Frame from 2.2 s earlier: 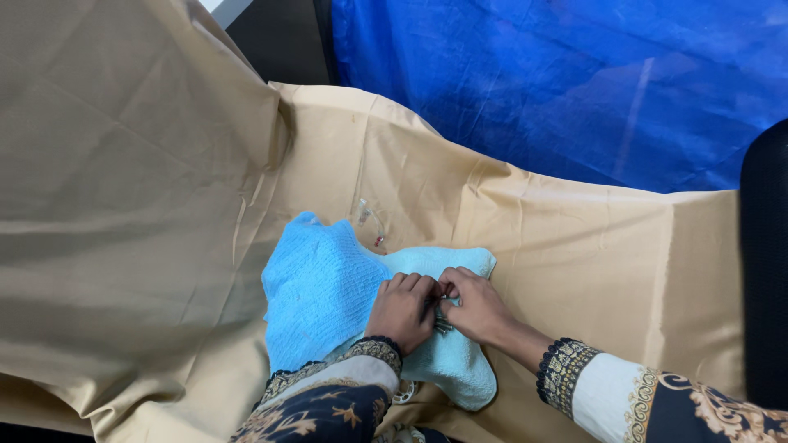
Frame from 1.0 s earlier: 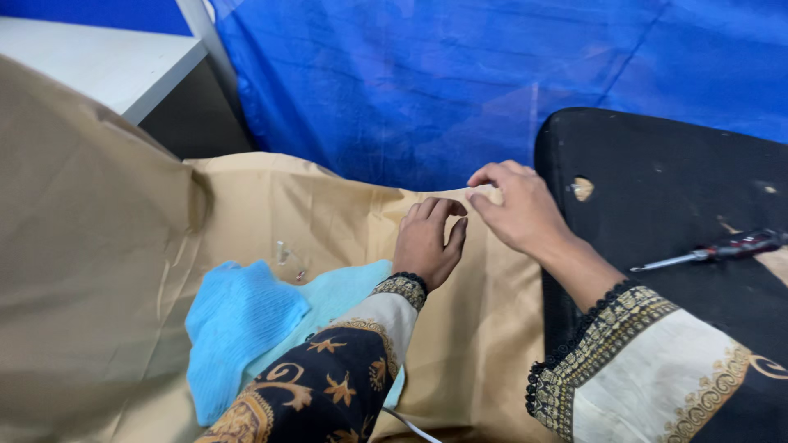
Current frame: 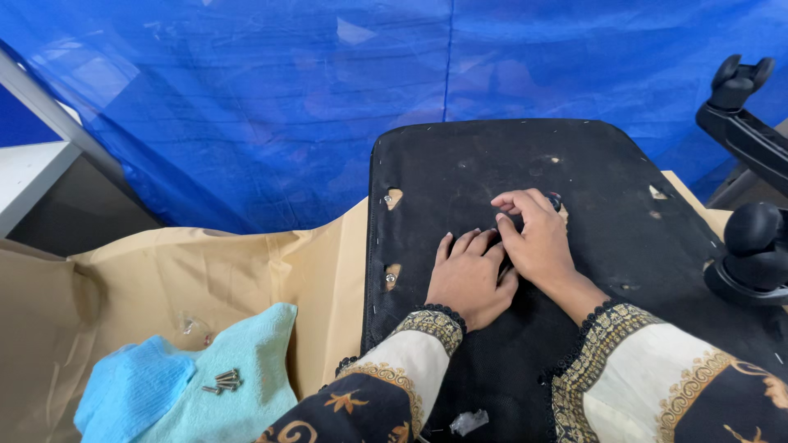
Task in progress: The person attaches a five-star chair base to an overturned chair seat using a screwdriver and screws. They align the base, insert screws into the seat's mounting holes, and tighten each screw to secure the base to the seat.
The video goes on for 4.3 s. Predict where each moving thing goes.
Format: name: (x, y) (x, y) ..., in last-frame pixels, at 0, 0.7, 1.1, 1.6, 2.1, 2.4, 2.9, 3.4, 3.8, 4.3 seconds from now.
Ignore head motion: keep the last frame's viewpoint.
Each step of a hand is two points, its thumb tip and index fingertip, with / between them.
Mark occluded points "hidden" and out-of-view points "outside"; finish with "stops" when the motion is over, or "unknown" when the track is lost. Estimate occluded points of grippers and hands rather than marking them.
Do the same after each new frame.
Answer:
red and black screwdriver: (542, 215) (537, 170) (669, 148) (774, 129) outside outside outside outside outside (773, 209)
black five-star chair base: (761, 203) (761, 203) (761, 203) outside outside outside outside outside stops
left hand: (511, 274)/(500, 240) (512, 196)/(512, 214) (608, 183)/(638, 198) (787, 274)/(720, 195) (721, 233)/(672, 173) (718, 218)/(656, 168) (711, 207)/(643, 222) (695, 283)/(688, 267) (701, 282)/(691, 267) (695, 281)/(685, 274)
right hand: (501, 217)/(495, 205) (525, 221)/(572, 160) (666, 139)/(693, 103) outside outside outside outside outside outside outside

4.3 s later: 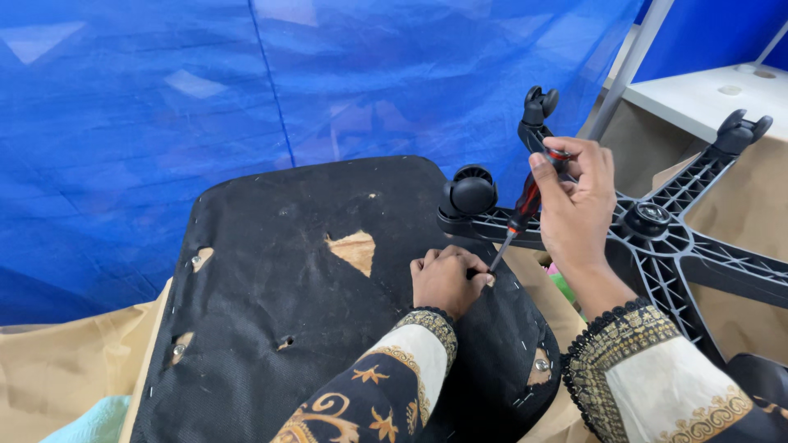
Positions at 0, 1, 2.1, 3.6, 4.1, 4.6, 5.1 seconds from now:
red and black screwdriver: (523, 212) (517, 216) (507, 218) (509, 213) (517, 214) (508, 214) (507, 213)
right hand: (531, 159)/(545, 142) (538, 158)/(511, 162) (513, 163)/(510, 154) (525, 156)/(502, 151) (544, 159)/(516, 150) (525, 156)/(501, 150) (518, 159)/(498, 150)

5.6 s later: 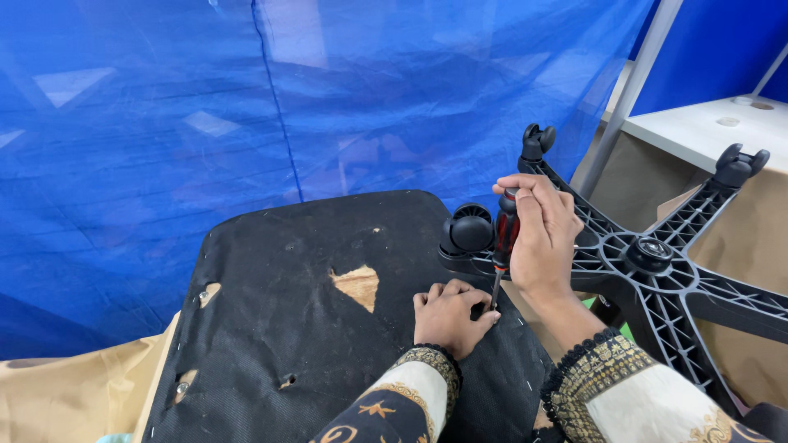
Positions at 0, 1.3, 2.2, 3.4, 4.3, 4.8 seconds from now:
right hand: (517, 190)/(500, 181) (506, 192)/(488, 185) (512, 189)/(490, 183) (494, 196)/(491, 187) (491, 190)/(487, 185) (487, 193)/(491, 186)

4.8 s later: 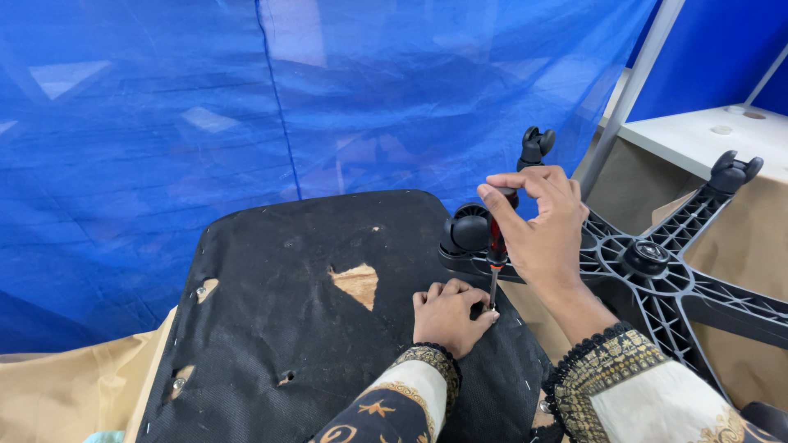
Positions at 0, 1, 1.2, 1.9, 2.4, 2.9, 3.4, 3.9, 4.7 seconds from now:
red and black screwdriver: (497, 247) (505, 246) (510, 245) (504, 246) (506, 245) (460, 285) (403, 312) stops
left hand: (496, 318)/(488, 306) (495, 317)/(489, 306) (495, 318)/(489, 305) (495, 318)/(487, 307) (503, 316)/(474, 290) (455, 298)/(436, 293) (407, 320)/(385, 314) stops
right hand: (490, 193)/(494, 187) (514, 189)/(502, 177) (523, 183)/(504, 175) (514, 187)/(494, 177) (506, 186)/(512, 170) (493, 246)/(507, 242) (474, 301)/(479, 292) (483, 301)/(488, 297) (483, 303)/(491, 289)

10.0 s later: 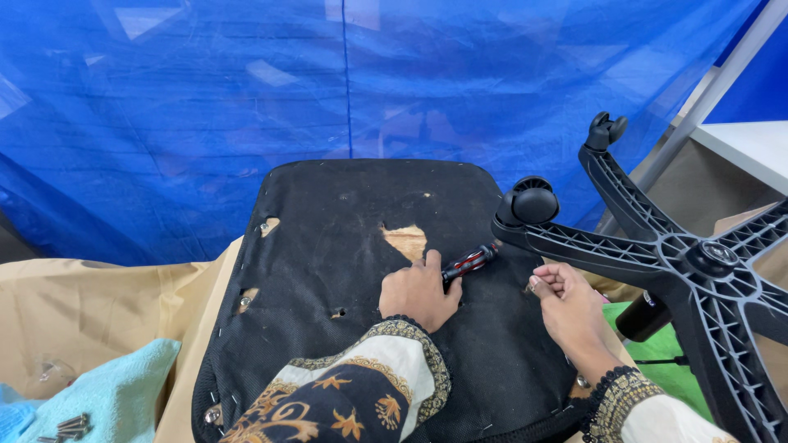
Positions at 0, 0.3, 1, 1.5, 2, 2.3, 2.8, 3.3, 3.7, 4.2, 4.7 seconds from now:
red and black screwdriver: (449, 273) (450, 272) (450, 272) (452, 271) (455, 267) (463, 262) (440, 275) stops
left hand: (457, 280)/(431, 272) (457, 280)/(431, 272) (457, 279)/(431, 273) (458, 281)/(437, 264) (459, 282)/(443, 255) (463, 280)/(463, 246) (526, 305)/(521, 263) (531, 297)/(524, 280) stops

